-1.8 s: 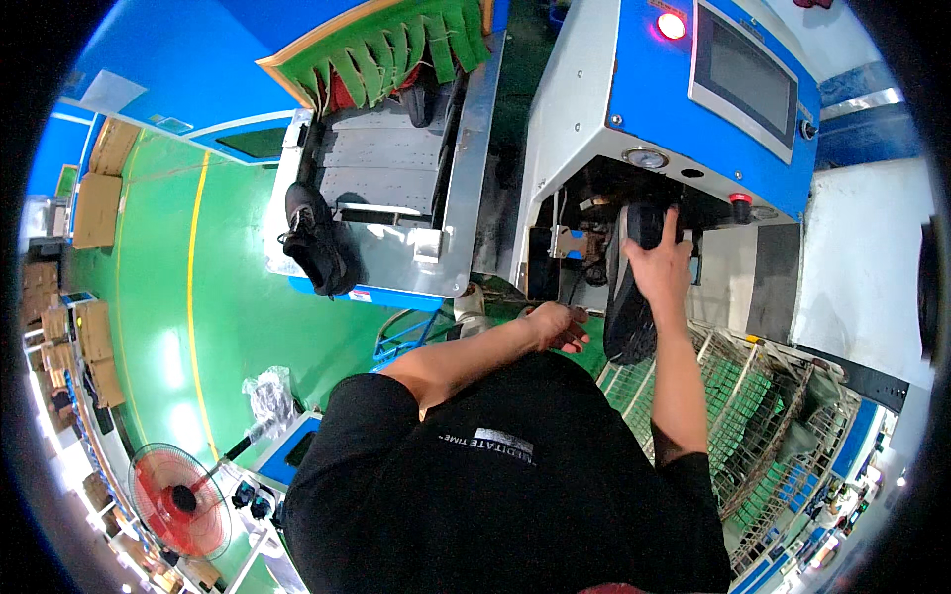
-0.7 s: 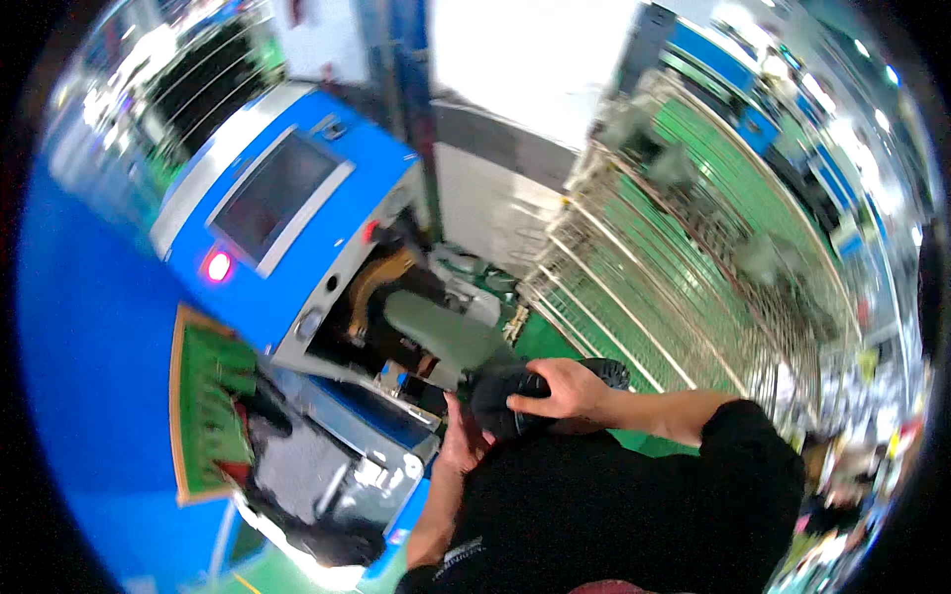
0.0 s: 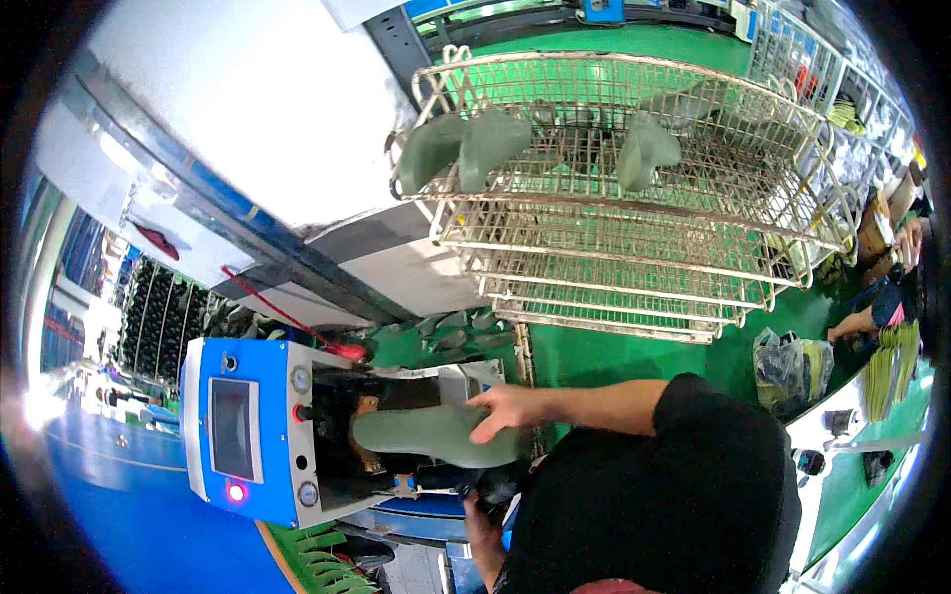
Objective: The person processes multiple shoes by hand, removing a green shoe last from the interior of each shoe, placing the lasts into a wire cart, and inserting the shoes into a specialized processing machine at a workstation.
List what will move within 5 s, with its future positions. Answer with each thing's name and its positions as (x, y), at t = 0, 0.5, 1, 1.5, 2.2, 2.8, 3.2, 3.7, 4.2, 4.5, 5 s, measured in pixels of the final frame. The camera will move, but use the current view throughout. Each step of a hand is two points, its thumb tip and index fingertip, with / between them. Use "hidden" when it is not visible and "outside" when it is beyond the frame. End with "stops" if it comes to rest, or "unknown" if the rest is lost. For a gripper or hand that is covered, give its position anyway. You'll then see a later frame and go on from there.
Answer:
black and grey sneaker: outside outside outside outside outside (819, 559) (800, 569) stops
black and grey sneaker: (499, 483) (513, 437) (490, 504) outside outside outside outside stops
green shoe last: (438, 434) (706, 144) hidden hidden hidden hidden hidden hidden hidden hidden hidden
black and grey sneaker: (366, 552) (366, 552) (366, 552) (366, 552) (366, 552) (366, 552) (366, 552) (371, 554) (407, 585) (436, 590) (446, 582)
left hand: (472, 493)/(484, 483) (486, 457)/(487, 461) (484, 507)/(497, 509) outside outside (773, 581)/(779, 575) (474, 576)/(481, 564) (381, 535)/(372, 561) (441, 593)/(413, 588) (490, 587)/(464, 589) (483, 574)/(475, 581)
right hand: (477, 441)/(462, 422) (722, 197)/(739, 158) (715, 148)/(729, 131) (440, 280)/(435, 266) (418, 421)/(402, 421) (452, 484)/(444, 490) (286, 471)/(263, 469) (305, 487)/(277, 468) (302, 486)/(276, 473) (297, 489)/(273, 476) (293, 495)/(270, 483)

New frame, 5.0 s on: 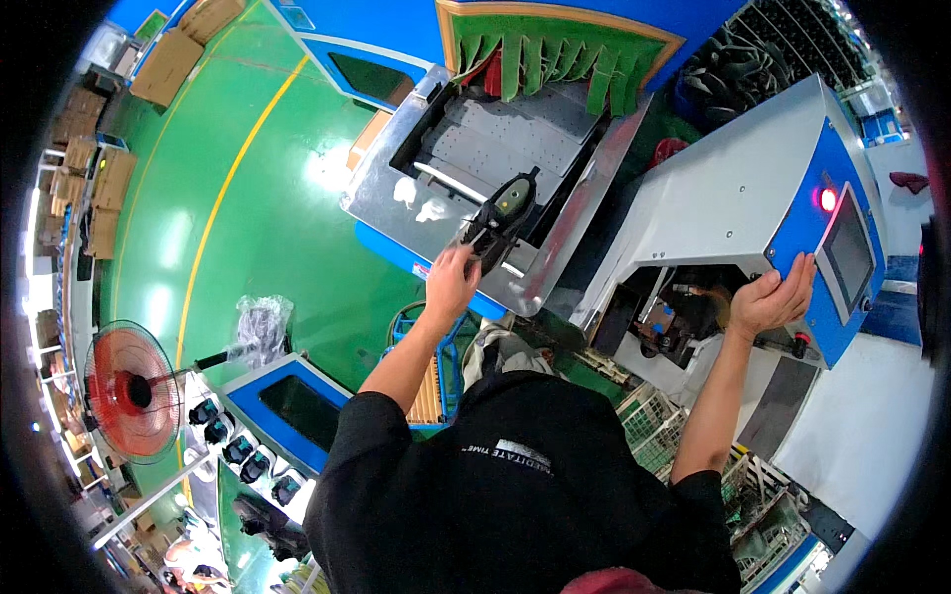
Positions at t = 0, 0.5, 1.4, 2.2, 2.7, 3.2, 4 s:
black and grey sneaker: (496, 226) (499, 216) (513, 226) (479, 221) (589, 336) (707, 481) (733, 533)
green shoe last: (513, 196) (513, 200) (490, 201) hidden hidden hidden hidden
left hand: (478, 268)/(472, 252) (497, 240)/(496, 222) (499, 244)/(471, 217) (477, 197)/(455, 182) (647, 309)/(651, 275) (707, 357)/(712, 329) (715, 294)/(722, 278)
right hand: (781, 271)/(803, 252) (782, 279)/(803, 258) (738, 291)/(764, 277) (601, 389)/(600, 385) (623, 416)/(614, 416) (693, 466)/(724, 420) (706, 468)/(721, 444)

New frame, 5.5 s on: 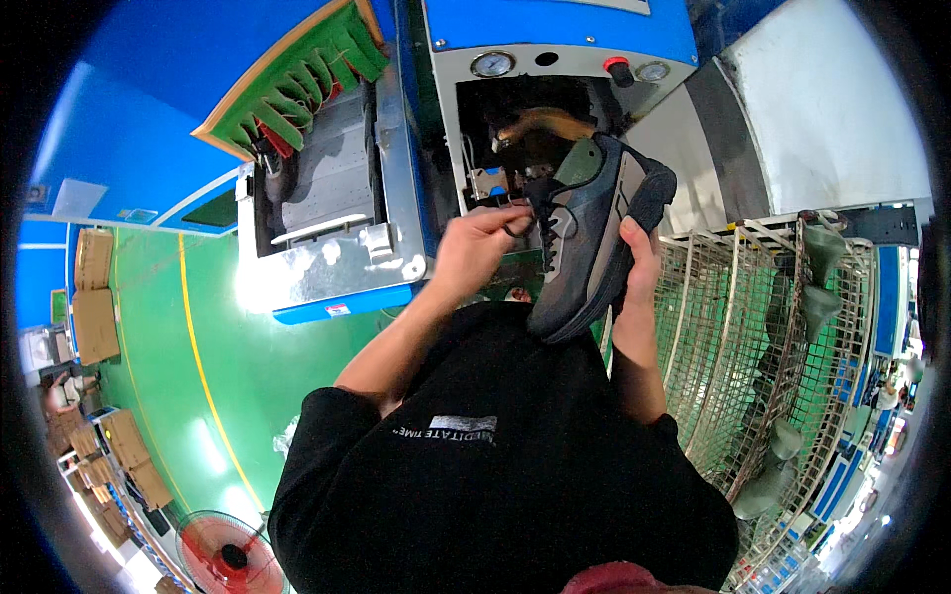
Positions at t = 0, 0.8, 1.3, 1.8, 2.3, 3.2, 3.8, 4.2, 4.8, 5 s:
black and grey sneaker: (597, 238) (580, 248) (607, 267) (607, 217) (579, 207) (574, 182) (565, 276) (542, 338) (494, 278) (499, 275)
green shoe last: (578, 160) (558, 180) (578, 192) (549, 143) hidden hidden (556, 166) (556, 166) (751, 278) (759, 290)
left hand: (514, 226)/(524, 214) (531, 286)/(530, 270) (557, 237)/(547, 234) (551, 235)/(557, 248) (526, 234)/(541, 236) (497, 255)/(500, 268) (527, 229)/(555, 283) (542, 289)/(546, 310) (495, 247)/(499, 259) (503, 248)/(505, 257)
right hand: (626, 224)/(631, 203) (611, 233)/(591, 224) (635, 235)/(614, 224) (596, 172)/(635, 148) (546, 185)/(592, 135) (555, 174)/(600, 132) (560, 308)/(584, 270) (578, 267)/(598, 246) (684, 314)/(713, 305) (731, 281)/(741, 290)

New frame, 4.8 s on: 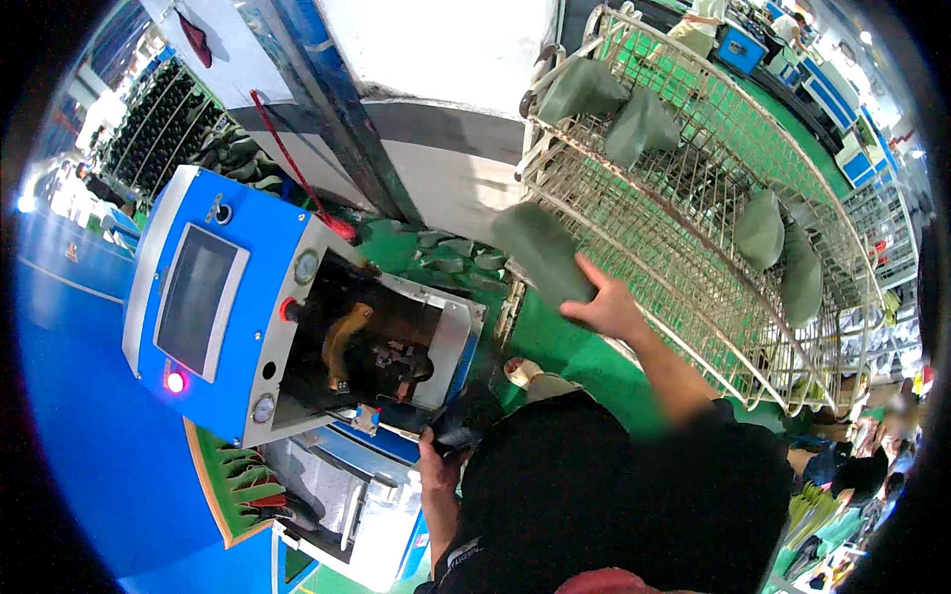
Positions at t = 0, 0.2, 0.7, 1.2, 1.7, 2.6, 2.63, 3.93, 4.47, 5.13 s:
black and grey sneaker: (464, 420) (463, 417) (461, 443) (366, 531) (378, 548) stops
green shoe last: (542, 255) (584, 205) hidden hidden hidden hidden hidden hidden (562, 151) (562, 151)
black and grey sneaker: (297, 512) (297, 512) (297, 512) (297, 512) (297, 512) (302, 502) (303, 503) (442, 393) (434, 402) (435, 400)
left hand: (425, 429)/(442, 423) (427, 429)/(440, 422) (424, 466)/(432, 461) (385, 570)/(384, 561) (350, 520)/(330, 531) (303, 487)/(302, 499) (306, 488)/(306, 498) (353, 475)/(334, 457) (325, 462)/(315, 458) (411, 432)/(407, 429)
right hand: (565, 308)/(578, 257) (571, 211)/(590, 193) (540, 160)/(549, 156) (370, 293)/(355, 282) (261, 409)/(233, 376) (276, 410)/(246, 370) (274, 411)/(244, 373) (432, 351)/(419, 371) (427, 360)/(416, 332) (423, 368)/(412, 332)

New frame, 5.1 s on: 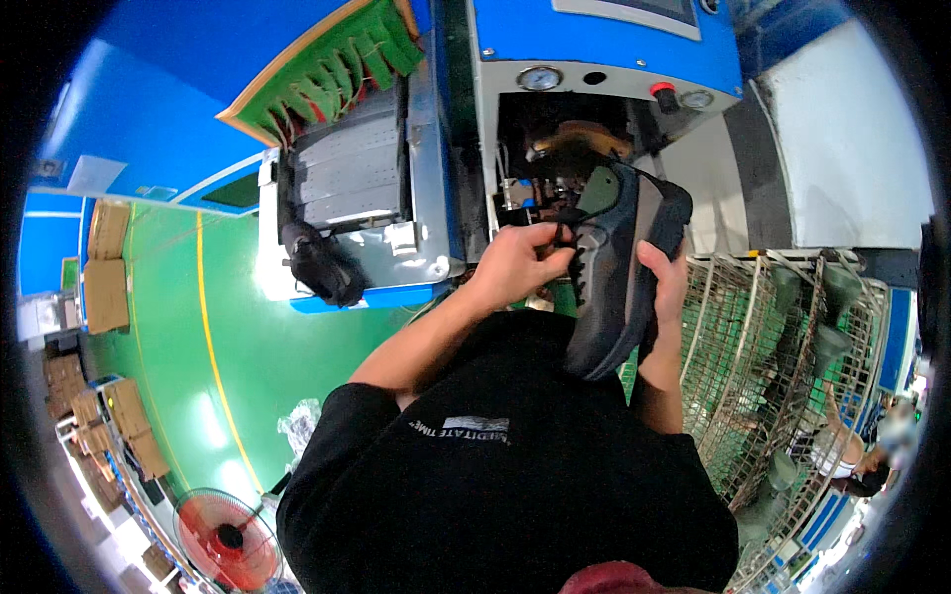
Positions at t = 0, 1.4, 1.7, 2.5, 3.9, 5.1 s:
black and grey sneaker: (621, 267) (638, 286) (633, 242) (595, 206) (569, 360) (578, 304)
green shoe last: (597, 192) (600, 228) (594, 193) hidden (594, 228) (746, 316)
left hand: (570, 255)/(562, 247) (578, 290)/(580, 257) (578, 284)/(585, 263) (515, 251)/(523, 259) (541, 291)/(545, 308) (543, 289)/(539, 279)
right hand: (643, 243)/(655, 216) (650, 262)/(651, 238) (630, 218)/(663, 173) (566, 191)/(606, 139) (574, 325)/(622, 275) (763, 302)/(758, 309)

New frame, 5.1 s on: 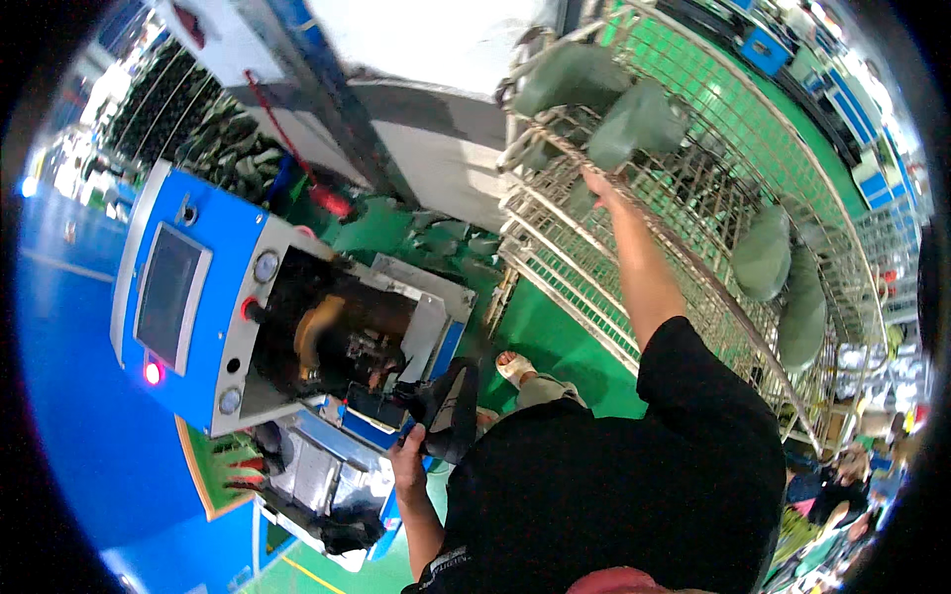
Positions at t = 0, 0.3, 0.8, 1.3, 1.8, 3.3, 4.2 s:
black and grey sneaker: (348, 529) (348, 529) (348, 529) (341, 540) outside hidden hidden
black and grey sneaker: (446, 410) (421, 457) (346, 527) (335, 508) (409, 570) hidden hidden
black and grey sneaker: (270, 441) (270, 441) (270, 441) (270, 441) (270, 441) (266, 422) (325, 500)
left hand: (418, 429)/(417, 420) (377, 491)/(390, 476) (349, 539)/(342, 530) (374, 510)/(372, 518) (437, 574)/(432, 582) (275, 415)/(258, 420) (351, 503)/(327, 499)
right hand: (576, 166)/(588, 168) (572, 192)/(589, 184) (447, 350)/(432, 328) (450, 398)/(435, 377) (467, 370)/(449, 360) (239, 397)/(214, 366) (224, 399)/(201, 374)

